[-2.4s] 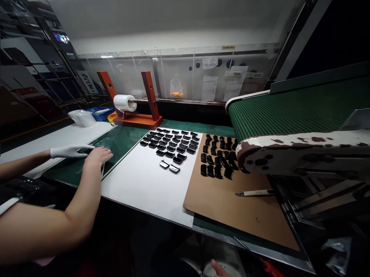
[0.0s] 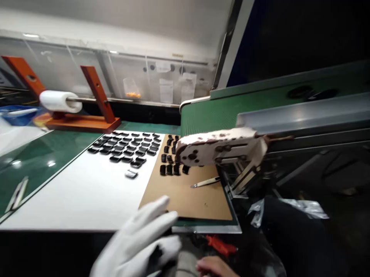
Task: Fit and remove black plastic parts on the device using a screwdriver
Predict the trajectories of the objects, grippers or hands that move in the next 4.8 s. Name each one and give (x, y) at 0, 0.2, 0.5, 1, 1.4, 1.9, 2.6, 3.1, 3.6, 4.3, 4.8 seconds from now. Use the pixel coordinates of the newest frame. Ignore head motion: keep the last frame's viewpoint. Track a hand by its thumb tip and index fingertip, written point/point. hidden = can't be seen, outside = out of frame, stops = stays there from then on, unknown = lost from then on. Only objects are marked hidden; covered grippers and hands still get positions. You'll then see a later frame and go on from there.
glossy black plastic cover: hidden hidden hidden (167, 270) (165, 266) (165, 274) outside outside outside outside (154, 237)
glossy black plastic cover: hidden outside outside (197, 274) (198, 269) (199, 276) outside outside outside outside outside
black plastic sprue: hidden hidden hidden (181, 275) (181, 268) (180, 274) outside outside outside outside outside
left hand: (163, 251)/(178, 228) (173, 272)/(182, 253) outside/(186, 269) outside/(177, 245) outside/(188, 248) outside/(179, 268) outside outside outside outside (166, 247)/(166, 220)

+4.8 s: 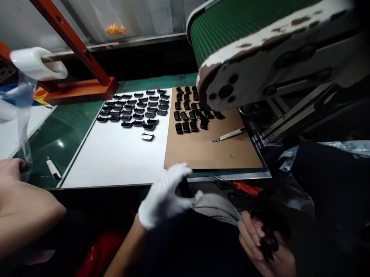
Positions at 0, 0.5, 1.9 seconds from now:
glossy black plastic cover: (183, 187) (172, 156) (172, 156)
glossy black plastic cover: (271, 220) (216, 215) (205, 261)
black plastic sprue: (268, 245) (232, 208) hidden
left hand: (198, 195)/(193, 172) (206, 221)/(192, 166) (113, 162)/(112, 173)
right hand: (266, 234)/(262, 237) (228, 205)/(222, 214) (207, 241)/(202, 238)

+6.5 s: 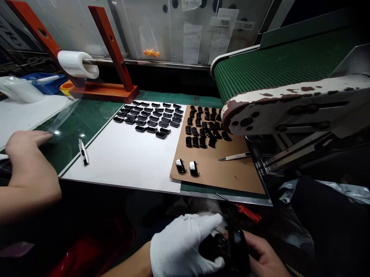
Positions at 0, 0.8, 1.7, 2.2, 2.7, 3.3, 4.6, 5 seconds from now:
glossy black plastic cover: (208, 248) (154, 238) (191, 225) (202, 242) (199, 253) (197, 250) (195, 242) (198, 167)
glossy black plastic cover: (238, 249) (171, 224) (213, 219) (230, 242) (235, 257) (239, 253) (208, 248) (264, 230)
black plastic sprue: (221, 244) (162, 227) (200, 218) (213, 235) (217, 247) (218, 248) hidden (246, 218)
left hand: (219, 257)/(222, 237) (156, 220)/(159, 189) (201, 234)/(202, 200) (209, 245)/(210, 227) (209, 268)/(215, 237) (218, 270)/(216, 223) (198, 246)/(199, 231) (205, 176)/(202, 161)

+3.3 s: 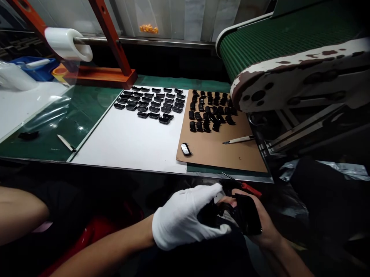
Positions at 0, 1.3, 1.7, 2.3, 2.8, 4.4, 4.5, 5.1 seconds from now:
glossy black plastic cover: (208, 215) (203, 213) (203, 150) stops
glossy black plastic cover: (248, 214) (216, 216) (267, 199) (222, 186) (222, 191) (218, 213) (222, 222) (207, 215)
black plastic sprue: (228, 212) hidden (251, 190) (238, 191) (241, 198) (234, 215) (236, 222) (215, 210)
left hand: (229, 227)/(227, 191) (206, 215)/(206, 204) (210, 157)/(207, 143) (221, 196)/(214, 163) (232, 215)/(226, 162) (232, 234)/(230, 193) (235, 245)/(234, 201) (214, 224)/(219, 207)
right hand: (234, 203)/(236, 216) (220, 213)/(220, 222) (260, 196)/(254, 189) (233, 180)/(228, 192) (232, 189)/(228, 199) (235, 215)/(235, 217) (238, 220)/(235, 221) (212, 209)/(213, 216)

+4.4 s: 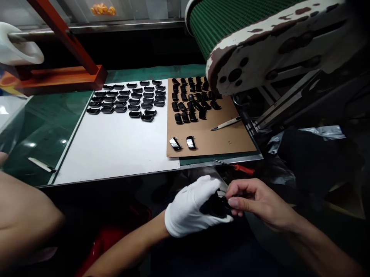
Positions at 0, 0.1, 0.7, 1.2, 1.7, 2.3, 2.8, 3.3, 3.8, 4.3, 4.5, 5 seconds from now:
glossy black plastic cover: (213, 205) (217, 212) (204, 206) (200, 197) (204, 189) (198, 179) (216, 187) (220, 192) (222, 189) (220, 186) (220, 185) (216, 180)
black plastic sprue: (228, 203) (230, 209) (211, 200) (260, 172) hidden hidden hidden hidden hidden hidden hidden hidden
white-handled trimming knife: (226, 124) (226, 124) (226, 124) (226, 124) (225, 124) (246, 140) (232, 180) (235, 184) (236, 183) (235, 183) (234, 183) (233, 179)
left hand: (229, 219)/(221, 183) (232, 230)/(225, 190) (211, 213)/(214, 197) (206, 201)/(206, 179) (218, 202)/(208, 166) (211, 190)/(198, 155) (241, 212)/(216, 153) (247, 219)/(219, 157) (243, 203)/(218, 158) (241, 197)/(217, 158) (240, 194)/(218, 159) (237, 193)/(211, 154)
right hand: (228, 203)/(229, 204) (231, 207)/(230, 208) (208, 200)/(210, 205) (264, 173)/(261, 174) (230, 127)/(223, 120) (244, 147)/(234, 138) (237, 230)/(231, 188) (232, 233)/(238, 193) (233, 219)/(239, 191) (233, 214)/(237, 191) (232, 213)/(237, 192) (228, 207)/(236, 193)

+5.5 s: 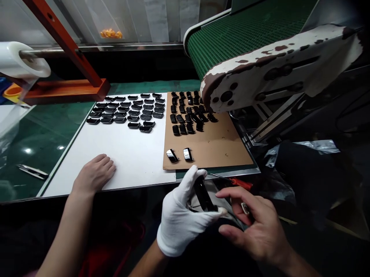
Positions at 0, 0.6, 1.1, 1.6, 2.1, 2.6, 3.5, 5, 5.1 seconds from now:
glossy black plastic cover: (188, 155) (189, 154) (190, 153) (198, 157) (213, 189) (222, 200) (222, 199) (190, 155) (192, 151)
glossy black plastic cover: (203, 195) (203, 159) (210, 150) stops
white-handled trimming knife: (243, 206) (252, 208) (251, 196) (249, 192) (237, 202) (238, 196) (234, 196) hidden (222, 225)
left hand: (220, 211)/(194, 166) (212, 163)/(207, 146) (194, 163)/(191, 144) (202, 168)/(199, 139) (223, 203)/(214, 164) (240, 225)/(220, 168) (238, 213)/(219, 172) (198, 164)/(194, 142) (197, 159)/(196, 141)
right hand: (220, 232)/(218, 198) (232, 218)/(228, 198) (259, 194)/(241, 188) (240, 192)/(232, 191) (222, 198)/(225, 209) (222, 240)/(236, 202) (226, 225)/(231, 201) unknown

